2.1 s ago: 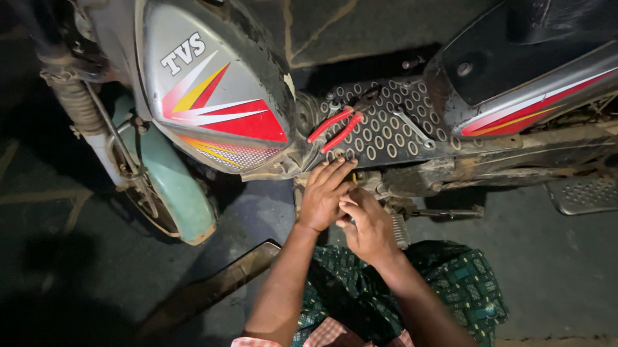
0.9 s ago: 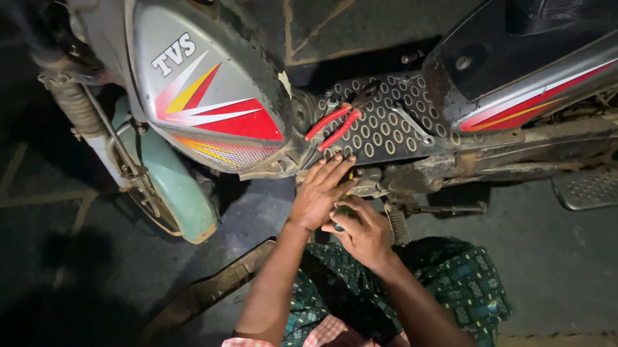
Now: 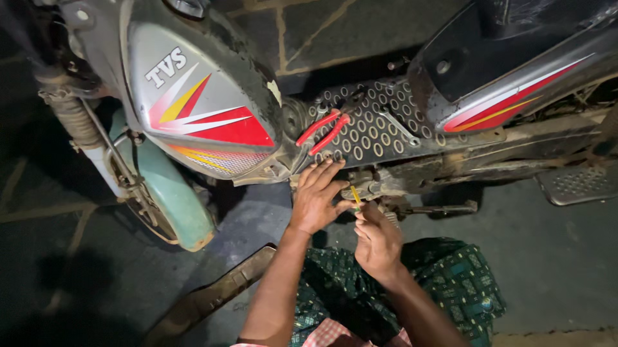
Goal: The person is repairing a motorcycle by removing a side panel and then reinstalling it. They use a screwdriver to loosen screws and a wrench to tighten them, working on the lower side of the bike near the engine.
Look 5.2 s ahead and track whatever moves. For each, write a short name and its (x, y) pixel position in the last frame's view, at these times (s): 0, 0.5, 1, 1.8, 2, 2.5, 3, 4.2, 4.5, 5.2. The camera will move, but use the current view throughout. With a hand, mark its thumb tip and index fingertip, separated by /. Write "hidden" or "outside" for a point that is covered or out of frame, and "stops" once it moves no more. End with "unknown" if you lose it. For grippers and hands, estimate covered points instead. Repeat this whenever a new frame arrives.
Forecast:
green-handled screwdriver with yellow shaft: (359, 207) (378, 202) (380, 189) (374, 176) (371, 178) hidden hidden hidden (378, 184) (389, 192)
left hand: (354, 205)/(344, 184) (359, 197)/(352, 177) (367, 198)/(381, 171) (379, 187)/(377, 167) (379, 186)/(375, 166) (375, 177)/(373, 167) (373, 173)/(371, 154) (373, 173)/(374, 163) (373, 180)/(373, 168) (382, 194)/(376, 171)
right hand: (359, 224)/(363, 221) (385, 216)/(388, 211) (366, 191)/(382, 186) (386, 182)/(382, 170) (381, 184)/(377, 171) (366, 189)/(362, 177) (365, 179)/(363, 167) (367, 187)/(362, 181) (376, 191)/(371, 188) (395, 212)/(398, 195)

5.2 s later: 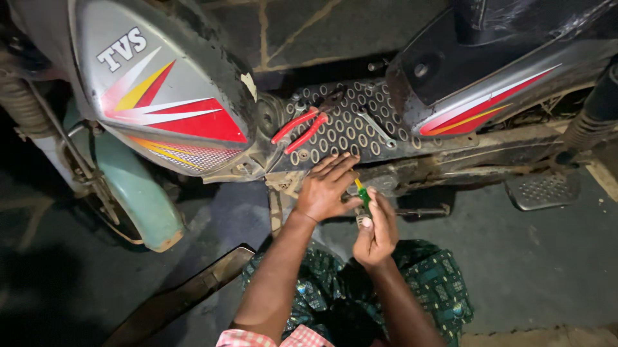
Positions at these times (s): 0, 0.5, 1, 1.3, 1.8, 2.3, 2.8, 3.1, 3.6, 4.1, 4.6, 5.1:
green-handled screwdriver with yellow shaft: (365, 197) (366, 200) (360, 207) (361, 207) (362, 199) (364, 186) stops
left hand: (359, 198)/(354, 175) (359, 208)/(369, 186) (360, 209)/(366, 188) (356, 215)/(369, 190) (358, 202)/(369, 173) (358, 196)/(364, 174) (360, 189)/(371, 168) (360, 194)/(360, 167) (360, 191)/(368, 174) (359, 193)/(362, 170) (357, 191)/(368, 174) (361, 199)/(366, 175)
right hand: (371, 217)/(374, 200) (365, 209)/(373, 199) (362, 222)/(361, 219) (361, 222)/(360, 218) (363, 213)/(369, 193) (353, 187)/(379, 186) (370, 195)/(371, 177) (355, 189)/(374, 185) (363, 196)/(374, 181) (352, 192)/(370, 185) (368, 196)/(367, 180) (358, 198)/(373, 190)

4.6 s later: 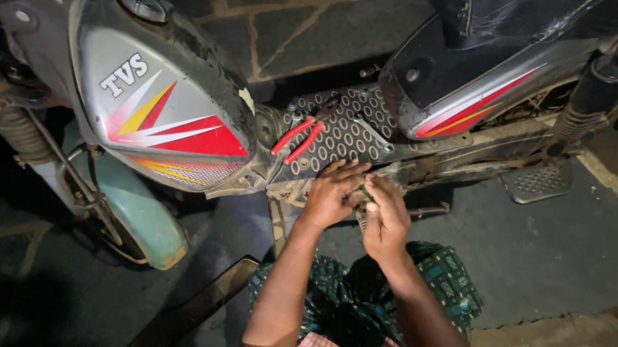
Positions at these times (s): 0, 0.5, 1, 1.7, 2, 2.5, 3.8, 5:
green-handled screwdriver with yellow shaft: (366, 193) (364, 190) (374, 196) (375, 198) (374, 197) (399, 212) (343, 128) (329, 128)
left hand: (358, 195)/(367, 177) (362, 202)/(365, 178) (365, 199)/(367, 181) (363, 199)/(365, 185) (363, 201)/(367, 183) (368, 194)/(366, 171) (351, 185)/(341, 159) (340, 182)/(325, 156)
right hand: (370, 200)/(368, 184) (360, 202)/(374, 193) (370, 201)/(381, 186) (364, 200)/(383, 194) (368, 199)/(377, 187) (401, 220)/(423, 214) (350, 171)/(343, 144) (354, 158)/(349, 137)

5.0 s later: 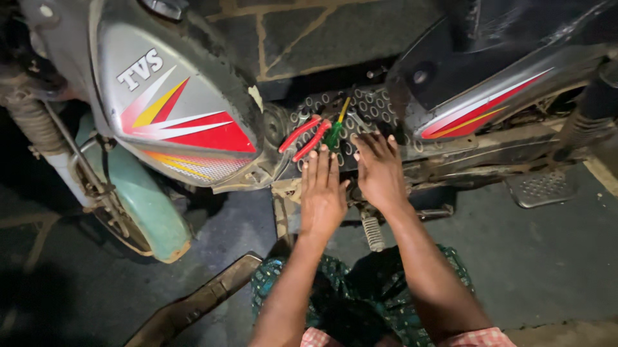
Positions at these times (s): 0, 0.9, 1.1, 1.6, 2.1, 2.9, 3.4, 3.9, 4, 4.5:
long XL 100 side panel: (198, 302) (198, 302) (198, 302) (199, 293) (197, 293) (212, 272) (270, 270) (314, 273) (323, 273) (351, 274)
pair of small silver bolts: hidden hidden hidden (205, 304) (199, 310) (214, 282) (261, 274) (291, 271) (299, 270) (339, 277)
left hand: (345, 181)/(332, 155) (275, 235)/(268, 224) (248, 240)/(246, 237) (230, 274)/(234, 271) (228, 280)/(230, 274) (250, 270)/(247, 265) (307, 270)/(299, 265) (306, 277)/(321, 265) (298, 281)/(318, 265) (301, 278)/(328, 264)
right hand: (360, 158)/(356, 137) (300, 232)/(296, 214) (286, 231)/(285, 224) (270, 235)/(268, 238) (265, 241)/(268, 238) (287, 232)/(282, 241) (359, 246)/(349, 248) (399, 262)/(388, 275) (412, 266)/(398, 274) (447, 273)/(443, 281)

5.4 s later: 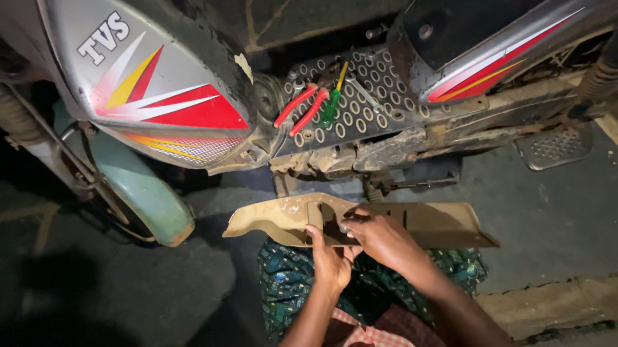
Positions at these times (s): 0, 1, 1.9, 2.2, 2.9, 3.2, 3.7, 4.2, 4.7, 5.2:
long XL 100 side panel: (359, 222) (355, 184) (372, 190) (380, 188) (369, 179) (367, 165) (365, 154) (363, 155) stops
pair of small silver bolts: (346, 229) hidden (348, 106) stops
left hand: (308, 226)/(339, 212) (303, 190)/(339, 173) (311, 194)/(350, 183) (317, 192)/(356, 182) (273, 196)/(287, 185) (274, 181)/(293, 176) (269, 172)/(289, 164) (271, 175)/(283, 171) (263, 182)/(273, 175) (262, 182)/(269, 175)
right hand: (358, 233)/(340, 221) (347, 102)/(340, 97) (443, 218)/(427, 194) (476, 202)/(470, 160) (469, 156)/(445, 151) (466, 142)/(438, 147) (462, 131)/(448, 138) (459, 125)/(454, 130) (449, 142)/(460, 126) (445, 141)/(460, 128)

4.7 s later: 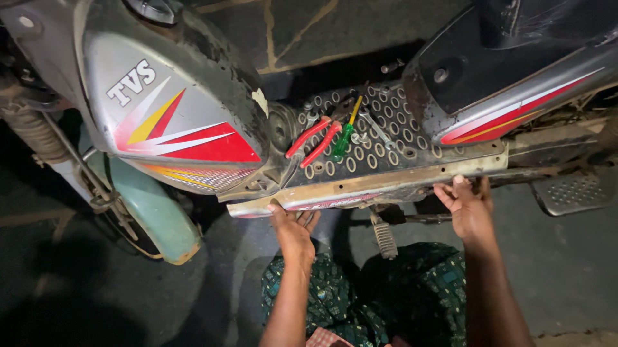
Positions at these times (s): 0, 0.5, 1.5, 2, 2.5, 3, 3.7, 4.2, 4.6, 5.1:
left hand: (269, 207)/(280, 198) (268, 207)/(276, 198) (286, 207)/(283, 199) (266, 209)/(261, 199) (262, 210)/(254, 203) (260, 206)/(252, 197) (275, 217)/(233, 218) (335, 210)/(313, 191) (342, 215)/(315, 193) (325, 216)/(319, 202)
right hand: (459, 180)/(471, 164) (456, 179)/(471, 166) (468, 187)/(489, 181) (456, 185)/(473, 179) (452, 175)/(472, 169) (452, 172)/(475, 165) (451, 175)/(492, 160) (471, 169)/(483, 158) (467, 170)/(482, 151) (466, 169)/(484, 148)

